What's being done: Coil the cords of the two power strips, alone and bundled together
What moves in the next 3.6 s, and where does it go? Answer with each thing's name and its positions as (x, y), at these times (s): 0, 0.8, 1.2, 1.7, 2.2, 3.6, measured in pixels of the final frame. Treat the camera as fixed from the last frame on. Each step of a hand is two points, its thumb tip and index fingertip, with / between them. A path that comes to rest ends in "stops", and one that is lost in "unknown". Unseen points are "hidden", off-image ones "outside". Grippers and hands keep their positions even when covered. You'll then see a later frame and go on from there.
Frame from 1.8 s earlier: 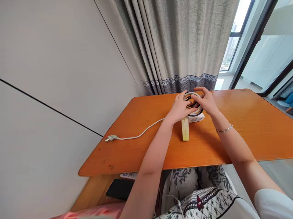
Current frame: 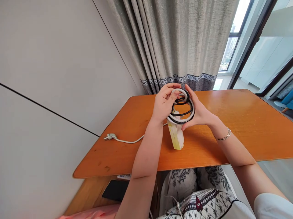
cream-yellow power strip with black cord: (176, 134) (190, 131) (194, 133) (194, 139) (191, 129) (190, 135)
white and blue power strip with white cord: (180, 131) (180, 127) (184, 128) (185, 127) (186, 125) (198, 123)
left hand: (179, 90)/(179, 98) (168, 85)/(174, 95) (178, 89)/(182, 99) (186, 95)/(185, 102) (174, 90)/(178, 87) (185, 97)/(188, 91)
right hand: (181, 133)/(178, 86) (176, 120)/(186, 81) (193, 97)/(195, 82) (184, 106)/(182, 97) (202, 87)/(196, 90) (192, 92)/(191, 94)

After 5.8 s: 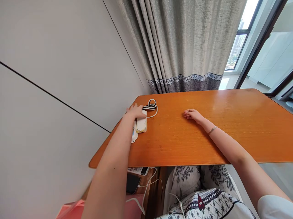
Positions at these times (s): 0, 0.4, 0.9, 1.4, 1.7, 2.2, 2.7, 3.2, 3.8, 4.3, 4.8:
cream-yellow power strip with black cord: hidden (141, 121) (141, 121) (141, 121) (141, 121) (141, 121) (141, 121) (141, 120) (140, 120) (166, 124) (168, 124)
white and blue power strip with white cord: hidden (131, 132) (131, 132) (131, 132) (131, 132) (131, 132) (131, 132) (131, 132) (130, 131) (157, 123) (162, 123)
right hand: (184, 112)/(184, 113) (189, 114)/(188, 113) (193, 118)/(192, 118) (193, 119)/(192, 118) (194, 119)/(192, 118) (194, 119)/(191, 118) (193, 119)/(191, 118) (193, 120)/(191, 119) (192, 120)/(191, 120) (193, 117)/(198, 101) (197, 113)/(199, 101)

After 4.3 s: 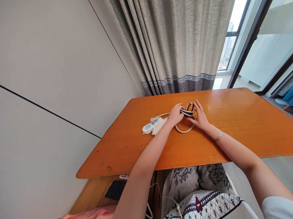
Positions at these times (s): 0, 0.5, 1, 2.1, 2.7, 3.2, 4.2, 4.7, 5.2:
cream-yellow power strip with black cord: (159, 127) (162, 127) (160, 128) (173, 124) (174, 127) (170, 128) (166, 123) (168, 115) (168, 110)
white and blue power strip with white cord: (151, 127) (155, 126) (155, 126) (154, 127) (155, 127) (157, 126) (154, 128) (152, 129) (152, 129)
left hand: (181, 112)/(184, 110) (187, 111)/(190, 104) (190, 112)/(192, 108) (183, 105)/(183, 105) (188, 114)/(188, 110) (187, 116)/(190, 117) (176, 105)/(175, 106) (165, 95)/(164, 95) (157, 91)/(157, 92)
right hand: (188, 118)/(192, 102) (191, 114)/(193, 101) (192, 112)/(191, 106) (194, 113)/(197, 111) (215, 98)/(217, 98) (224, 96)/(225, 98) unknown

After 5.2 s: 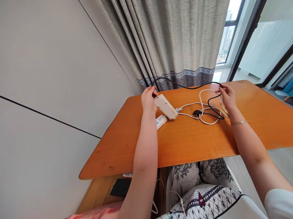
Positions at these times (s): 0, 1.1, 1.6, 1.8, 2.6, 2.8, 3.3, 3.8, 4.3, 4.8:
cream-yellow power strip with black cord: (166, 107) (172, 115) (170, 116) (177, 119) (179, 122) (179, 122) (180, 122) (182, 126) (174, 119) (178, 121)
left hand: (153, 87)/(153, 88) (162, 79)/(164, 85) (161, 77)/(164, 84) (178, 82)/(178, 90) (186, 86)/(187, 97) (187, 86)/(186, 98) (180, 88)/(177, 101) (160, 76)/(171, 90) (148, 75)/(163, 86) (175, 84)/(176, 94)
right hand: (218, 88)/(219, 86) (194, 107)/(192, 103) (187, 107)/(184, 106) (181, 112)/(179, 111) (188, 99)/(185, 88) (191, 96)/(187, 90) (192, 90)/(183, 88) (185, 105)/(180, 90) (181, 113)/(182, 112) (181, 108)/(179, 107)

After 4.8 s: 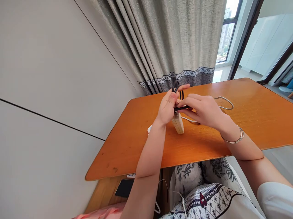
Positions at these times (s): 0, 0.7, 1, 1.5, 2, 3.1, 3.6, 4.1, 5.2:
cream-yellow power strip with black cord: (178, 122) (181, 131) (181, 130) (181, 132) (181, 130) (174, 123) (181, 128) (186, 133) (182, 132)
left hand: (173, 85)/(175, 96) (177, 87)/(177, 101) (177, 84)/(180, 99) (179, 86)/(173, 106) (167, 86)/(169, 100) (154, 82)/(166, 97) (183, 94)/(186, 109) (175, 86)/(175, 103) (164, 79)/(176, 96)
right hand: (180, 109)/(178, 108) (191, 95)/(179, 87) (192, 95)/(180, 90) (186, 102)/(184, 97) (192, 87)/(192, 95) (185, 104)/(175, 104) (183, 107)/(180, 82) (186, 95)/(187, 68) (196, 78)/(183, 95)

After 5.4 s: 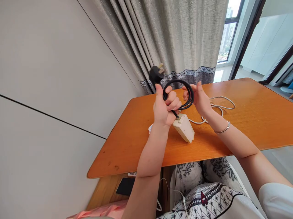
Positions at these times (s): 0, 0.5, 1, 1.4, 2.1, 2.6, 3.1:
cream-yellow power strip with black cord: (184, 128) (176, 130) (195, 104) (186, 83) (184, 88) (187, 86) (201, 78)
left hand: (153, 78)/(167, 94) (119, 91)/(134, 94) (147, 76)/(160, 90) (165, 81)/(177, 86) (171, 83)/(181, 89) (171, 83)/(178, 85) (183, 90)/(185, 84)
right hand: (192, 83)/(180, 91) (175, 119)/(168, 119) (181, 113)/(180, 106) (186, 93)/(180, 85) (183, 93)/(178, 91) (184, 90)/(181, 89) (202, 77)/(195, 75)

